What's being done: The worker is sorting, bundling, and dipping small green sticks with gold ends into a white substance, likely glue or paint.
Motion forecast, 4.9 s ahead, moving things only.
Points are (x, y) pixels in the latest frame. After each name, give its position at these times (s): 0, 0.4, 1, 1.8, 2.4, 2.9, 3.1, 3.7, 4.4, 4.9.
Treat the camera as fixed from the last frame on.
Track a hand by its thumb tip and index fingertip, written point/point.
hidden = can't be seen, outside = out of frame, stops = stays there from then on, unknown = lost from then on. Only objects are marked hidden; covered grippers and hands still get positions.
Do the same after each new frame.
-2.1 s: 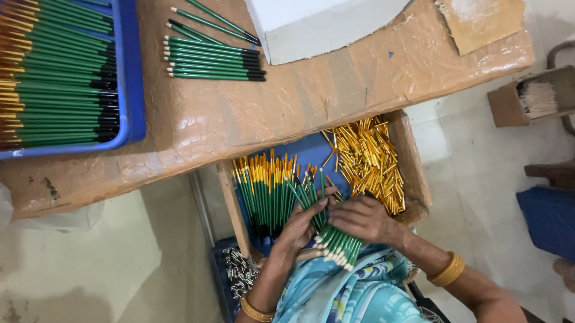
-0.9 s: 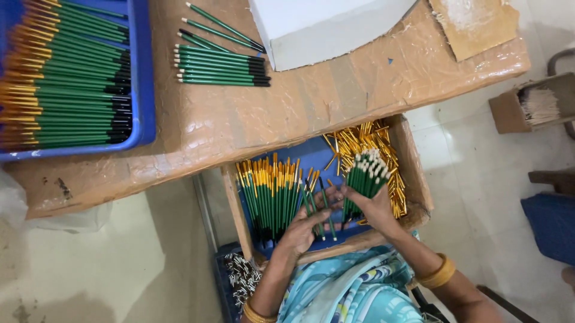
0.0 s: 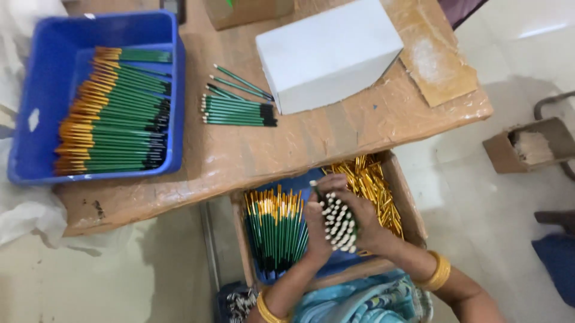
bundle of green brush handles: (340, 223) (350, 124) (336, 132) (355, 206) (364, 118) (367, 114) (368, 108) (361, 112) (344, 38) (321, 41)
white cardboard box: (328, 56) (328, 56) (328, 56) (328, 56) (332, 71) (333, 64) (333, 64) (333, 31) outside outside
small bunch of green brush handles: (238, 105) (238, 105) (238, 105) (238, 105) (238, 105) (232, 116) (220, 110) stops
left hand: (315, 206)/(341, 187) (380, 162)/(345, 93) (365, 147)/(343, 74) (356, 183)/(370, 160) (298, 124)/(263, 48) (278, 148)/(256, 107) (299, 133)/(260, 61) (298, 107)/(250, 47) (202, 96)/(178, 90) (220, 93)/(145, 91)
right hand: (329, 227)/(336, 195) (327, 142)/(323, 119) (320, 148)/(317, 110) (344, 272)/(344, 259) (343, 107)/(357, 106) (346, 103)/(359, 103) (346, 98)/(358, 99) (345, 100)/(356, 101) (335, 11)/(350, 17) (305, 19)/(319, 23)

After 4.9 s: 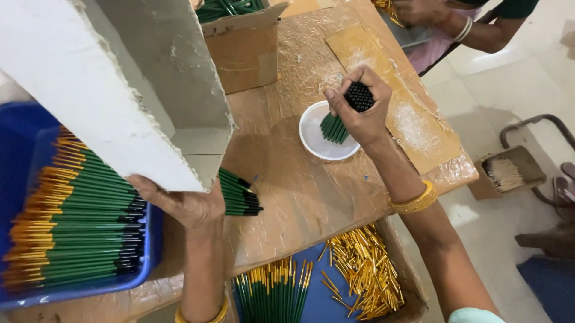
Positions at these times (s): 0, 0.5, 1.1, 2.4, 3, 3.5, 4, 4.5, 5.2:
bundle of green brush handles: (346, 112) (338, 117) (339, 115) (419, 74) (424, 67) (475, 171) (315, 304) (288, 299) (283, 304)
white cardboard box: (126, 85) (124, 86) (123, 86) (324, 121) (319, 124) (303, 129) stops
left hand: (232, 169)/(150, 196) (232, 168)/(152, 196) (210, 168)/(159, 197) (316, 170)/(285, 119) (310, 171)/(286, 121) (338, 230)/(321, 216) (327, 310)/(339, 302) (303, 310)/(300, 300) (306, 311)/(304, 300)
right hand: (328, 89)/(344, 93) (316, 97)/(331, 101) (316, 95)/(330, 98) (408, 41)/(421, 47) (417, 32)/(431, 35) (475, 148)/(487, 151) outside (335, 252)/(323, 242) (328, 256)/(327, 259)

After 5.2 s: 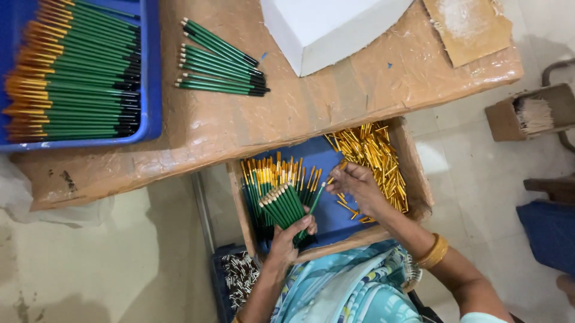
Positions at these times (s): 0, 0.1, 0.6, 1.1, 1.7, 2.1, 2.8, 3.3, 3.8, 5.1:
bundle of green brush handles: (286, 211) (287, 211) (290, 211) (291, 221) (267, 214) (274, 212) (271, 214) (276, 209) (288, 215) (288, 213)
gold brush tip: hidden hidden hidden hidden hidden hidden hidden (335, 167) (326, 181) hidden
left hand: (308, 219)/(307, 210) (309, 220)/(308, 211) (313, 221)/(312, 214) (300, 227)/(293, 212) (289, 220)/(285, 211) (297, 220)/(296, 211) (290, 220)/(284, 213) (301, 218)/(297, 210) (311, 218)/(304, 208) (313, 224)/(306, 213)
right hand: (337, 173)/(335, 176) (337, 172)/(333, 177) (344, 172)/(339, 177) (324, 169)/(330, 169) (326, 149)/(324, 142) (323, 168)/(317, 176) (341, 176)/(329, 167) (330, 171)/(328, 165) (324, 179)/(323, 186) (327, 181)/(327, 184)

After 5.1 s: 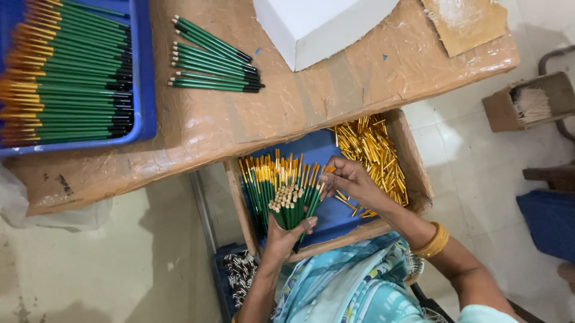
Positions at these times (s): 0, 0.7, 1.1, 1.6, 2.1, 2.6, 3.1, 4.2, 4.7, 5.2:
bundle of green brush handles: (287, 209) (273, 219) (281, 211) (294, 217) (276, 209) (287, 211) (276, 218) (291, 219) (279, 206) (280, 206)
gold brush tip: (326, 179) (336, 195) stops
gold brush tip: hidden hidden hidden hidden (330, 160) (331, 176) hidden hidden hidden hidden
left hand: (313, 219)/(305, 209) (296, 224)/(291, 221) (306, 220)/(304, 213) (304, 219)/(294, 206) (301, 216)/(296, 208) (312, 216)/(306, 206) (295, 223)/(289, 220) (302, 223)/(292, 211) (302, 212)/(297, 204) (306, 213)/(304, 207)
right hand: (325, 176)/(325, 179) (341, 164)/(343, 158) (336, 172)/(332, 174) (328, 173)/(326, 171) (329, 170)/(325, 167) (330, 175)/(330, 180) (336, 163)/(334, 155) (324, 172)/(327, 168) (323, 165)/(321, 168) (324, 172)/(323, 178)

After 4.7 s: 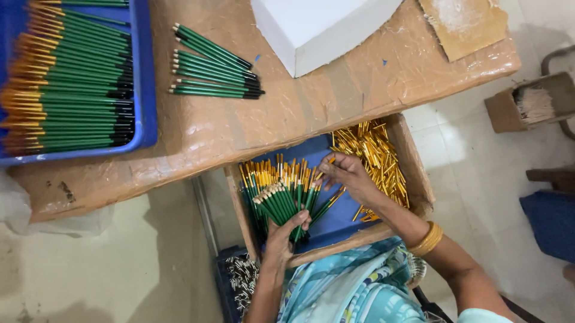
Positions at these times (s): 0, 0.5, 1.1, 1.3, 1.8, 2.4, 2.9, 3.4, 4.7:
bundle of green brush handles: (280, 207) (282, 208) (276, 218) (275, 212) (281, 209) (283, 212) (302, 221) (274, 222) (281, 212)
gold brush tip: hidden hidden hidden hidden (326, 170) (322, 176) (315, 183) hidden hidden
left hand: (304, 214)/(299, 205) (308, 214)/(305, 208) (295, 224)/(290, 222) (299, 218)/(295, 211) (304, 215)/(302, 208) (309, 211)/(302, 204) (306, 224)/(296, 210) (294, 227)/(291, 223) (307, 216)/(303, 213)
right hand: (325, 166)/(322, 169) (325, 173)/(324, 179) (337, 151)/(328, 136) (329, 152)/(329, 149) (331, 167)/(325, 170) (320, 181)/(316, 181) (313, 195)/(312, 197) (330, 144)/(329, 141) (318, 181)/(319, 186)

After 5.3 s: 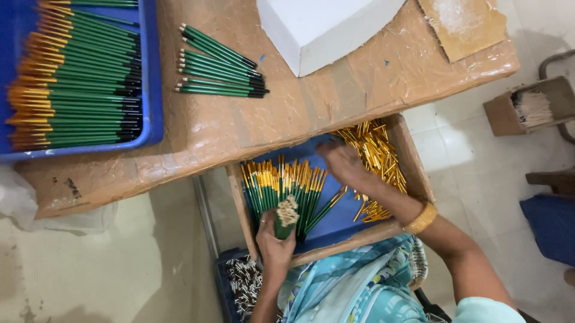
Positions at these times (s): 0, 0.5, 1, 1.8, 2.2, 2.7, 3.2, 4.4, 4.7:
bundle of green brush handles: (286, 220) (269, 207) (279, 208) (271, 216) (278, 206) (282, 217) (277, 207) (284, 219) (272, 209)
gold brush tip: hidden (323, 147) (321, 174) hidden hidden hidden hidden hidden hidden
left hand: (292, 222)/(283, 210) (293, 212)/(292, 204) (305, 211)/(301, 205) (293, 220)/(285, 211) (303, 212)/(302, 206) (295, 218)/(289, 211) (301, 214)/(298, 205) (298, 222)/(293, 216) (295, 216)/(291, 207)
right hand: (325, 159)/(318, 155) (320, 154)/(318, 150) (321, 171)/(319, 176) (329, 152)/(328, 148) (326, 166)/(323, 171) (330, 156)/(332, 157) (326, 155)/(324, 154) (322, 166)/(326, 157) (319, 159)/(319, 154)

